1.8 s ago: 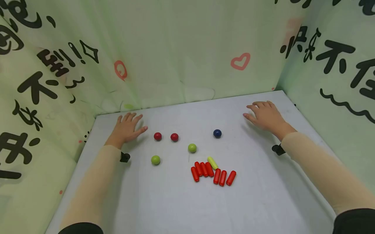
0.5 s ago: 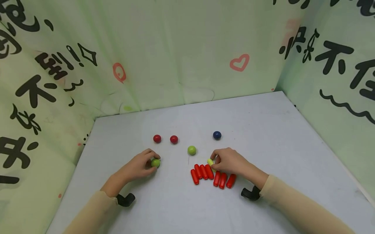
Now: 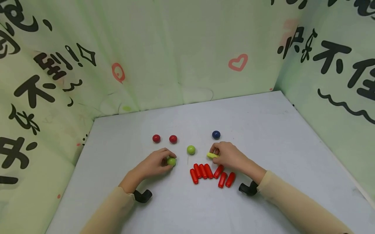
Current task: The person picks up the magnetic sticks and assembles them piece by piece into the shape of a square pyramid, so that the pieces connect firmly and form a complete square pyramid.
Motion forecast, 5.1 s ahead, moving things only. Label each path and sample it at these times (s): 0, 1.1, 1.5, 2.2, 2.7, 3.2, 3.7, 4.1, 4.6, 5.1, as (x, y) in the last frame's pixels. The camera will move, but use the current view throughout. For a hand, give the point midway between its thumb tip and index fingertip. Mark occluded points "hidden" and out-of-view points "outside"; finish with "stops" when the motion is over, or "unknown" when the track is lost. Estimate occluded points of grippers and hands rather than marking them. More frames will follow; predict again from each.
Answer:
green magnetic ball: (172, 162) (191, 155) (191, 155) (190, 155) (190, 155) (190, 155) (191, 155) (191, 155) (191, 155) (187, 152)
yellow magnetic stick: (213, 156) (201, 155) (201, 155) (202, 155) (201, 155) (201, 155) (201, 154) (201, 155) (201, 155) (197, 152)
blue magnetic ball: (216, 135) (216, 135) (216, 135) (217, 135) (217, 135) (220, 139) (216, 147) (214, 151) (212, 153) (208, 152)
left hand: (179, 162) (198, 155) (198, 155) (198, 155) (198, 155) (198, 155) (198, 155) (198, 155) (198, 155) (195, 152)
right hand: (217, 157) (207, 155) (207, 153) (216, 130) (220, 134) (222, 139) (219, 146) (217, 151) (215, 150) (219, 167)

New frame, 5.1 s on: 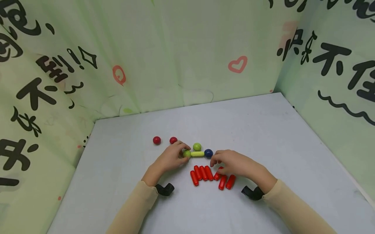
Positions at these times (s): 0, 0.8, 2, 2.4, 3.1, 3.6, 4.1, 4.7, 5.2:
green magnetic ball: (187, 154) (185, 149) (192, 138) (191, 138) stops
yellow magnetic stick: (197, 154) (200, 153) (194, 145) (193, 144) stops
blue magnetic ball: (209, 153) (207, 153) (195, 156) stops
green magnetic ball: (197, 147) (197, 147) (197, 147) (197, 147) (197, 147) (197, 147) (197, 147) (216, 140) (217, 149)
red magnetic stick: (218, 174) (218, 173) (208, 155) (206, 155) stops
left hand: (195, 154) (207, 153) (202, 155) unknown
right hand: (220, 169) (221, 173) (210, 156) (209, 156) (212, 148) (212, 132) (206, 126) (217, 142) (217, 148)

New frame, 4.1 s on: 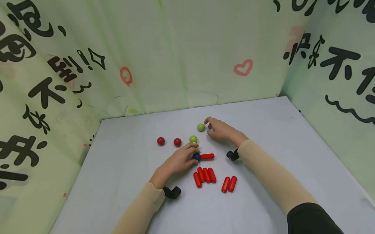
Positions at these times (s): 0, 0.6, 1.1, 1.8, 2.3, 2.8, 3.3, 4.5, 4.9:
green magnetic ball: (193, 139) (193, 139) (193, 139) (193, 140) (193, 140) (196, 133) (197, 131) (216, 136) (216, 136)
yellow magnetic stick: (195, 146) (195, 146) (194, 145) (194, 146) (194, 146) (195, 139) (194, 140) (206, 137) (206, 137)
blue magnetic ball: (196, 157) (196, 157) (196, 157) (197, 157) (197, 157) (193, 150) hidden (196, 137) (195, 138)
green magnetic ball: (201, 127) (220, 142) (220, 151) (219, 155) (216, 155) (214, 155) (211, 156) (197, 157) (197, 157)
red magnetic stick: (207, 156) (207, 156) (207, 156) (207, 156) (207, 156) (203, 153) (203, 153) (196, 145) (196, 145)
red magnetic stick: (212, 175) (212, 175) (212, 175) (212, 175) (212, 175) (212, 175) (216, 171) (207, 155) (207, 155)
left hand: (203, 157) (204, 157) (204, 157) (204, 157) (204, 157) (200, 149) (211, 154) (201, 155) (201, 155)
right hand: (210, 128) (221, 144) (221, 150) (219, 155) (220, 159) (215, 171) (218, 168) (209, 155) (208, 155)

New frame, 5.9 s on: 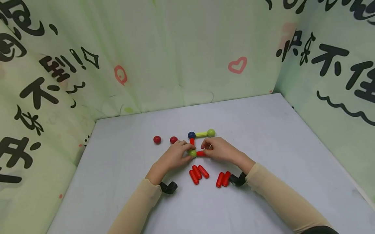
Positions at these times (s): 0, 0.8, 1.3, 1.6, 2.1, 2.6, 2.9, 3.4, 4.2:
yellow magnetic stick: (202, 135) (202, 134) (199, 136) (201, 136) (201, 136) (201, 136) (199, 136) (202, 136) (210, 140)
blue magnetic ball: (192, 135) (192, 135) hidden hidden hidden hidden hidden (192, 136) (204, 133)
green magnetic ball: (193, 153) (193, 153) (195, 157) (195, 157) (195, 158) (195, 157) (195, 158) (195, 155) (187, 142)
red magnetic stick: (192, 142) (192, 142) (192, 148) (193, 150) (192, 147) (192, 147) (192, 147) (194, 145) (196, 137)
red magnetic stick: (202, 154) (203, 154) (206, 157) (206, 156) (206, 156) (205, 156) (205, 156) (205, 154) (192, 151)
red magnetic stick: (220, 179) (220, 180) (218, 174) (218, 151) (215, 142) (214, 142) (213, 143) (214, 144) (208, 154)
left hand: (199, 153) (199, 154) (201, 144) (203, 141) (203, 143) (204, 144) (202, 147) (201, 152) (179, 135)
right hand: (208, 150) (223, 176) (223, 172) (223, 149) (220, 140) (220, 137) (216, 129) (209, 134) (214, 142)

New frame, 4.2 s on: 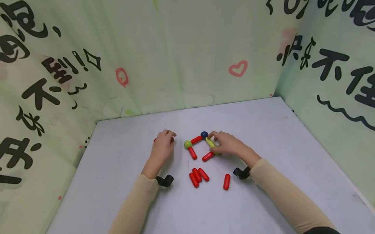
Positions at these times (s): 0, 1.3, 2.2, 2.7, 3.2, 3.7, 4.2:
green magnetic ball: hidden (213, 148) (212, 148) (211, 148) (210, 150) (206, 153) (207, 153)
green magnetic ball: (187, 144) (186, 140) (185, 139) stops
red magnetic ball: (172, 140) (191, 158) (194, 156) (193, 157) (190, 156) (184, 156) (185, 156)
red magnetic stick: (192, 153) (189, 148) (190, 150) (190, 150) (187, 148) stops
red magnetic stick: (208, 157) (204, 152) (203, 152) (202, 152) (200, 153) (195, 154) (196, 154)
left hand: (180, 138) (198, 158) (197, 152) (197, 150) (196, 156) (190, 149) (189, 147)
right hand: (214, 144) (212, 150) (212, 150) (212, 149) (218, 150) (226, 169) (225, 174)

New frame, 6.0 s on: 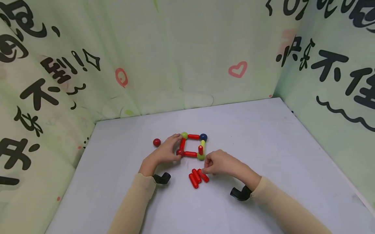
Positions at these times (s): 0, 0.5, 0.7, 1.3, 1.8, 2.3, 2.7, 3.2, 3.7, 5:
green magnetic ball: (201, 156) (197, 157) (197, 155) (188, 158) (187, 158) (188, 158) (187, 157) (184, 152) (182, 148) (182, 148)
yellow magnetic stick: (203, 145) (200, 147) (200, 147) (198, 158) (198, 158) (198, 158) (198, 158) (193, 157) (183, 155) (183, 155)
blue magnetic ball: (203, 137) (204, 138) (204, 139) (209, 158) (209, 159) (209, 159) (206, 157) (201, 161) (185, 168) (185, 167)
green magnetic ball: (184, 135) (185, 133) (186, 132) (208, 139) (208, 139) (208, 139) (208, 139) (210, 143) (207, 161) (207, 164)
red magnetic ball: (180, 153) (177, 149) (176, 147) (188, 139) (188, 139) (188, 139) (188, 138) (192, 136) (201, 143) (202, 143)
red magnetic stick: (193, 136) (194, 136) (194, 135) hidden hidden (209, 145) (208, 145) (207, 152) (197, 165) (196, 165)
red magnetic stick: (182, 144) (182, 139) (182, 139) (198, 139) (198, 139) (198, 140) (198, 139) (201, 140) (192, 146) (192, 145)
red magnetic stick: (190, 154) (189, 153) (189, 152) (188, 146) (188, 146) (188, 146) (188, 145) (188, 144) (192, 146) (192, 145)
red magnetic stick: (200, 150) (196, 150) (195, 150) (185, 151) (186, 151) (186, 151) (185, 151) (181, 147) (180, 142) (181, 141)
red magnetic stick: (203, 175) (203, 174) (207, 170) (208, 148) (209, 148) (209, 152) (207, 152) (201, 156) (184, 162) (183, 161)
red magnetic stick: (196, 175) (196, 175) (196, 175) (196, 175) (196, 175) (196, 175) (196, 175) (194, 176) (204, 178) (205, 157)
left hand: (188, 146) (199, 153) (202, 154) (194, 153) (194, 153) (195, 152) (194, 151) (190, 152) (186, 147) (183, 154)
right hand: (209, 169) (210, 174) (215, 170) (215, 150) (214, 150) (216, 153) (207, 173) (202, 178) (213, 177) (217, 164)

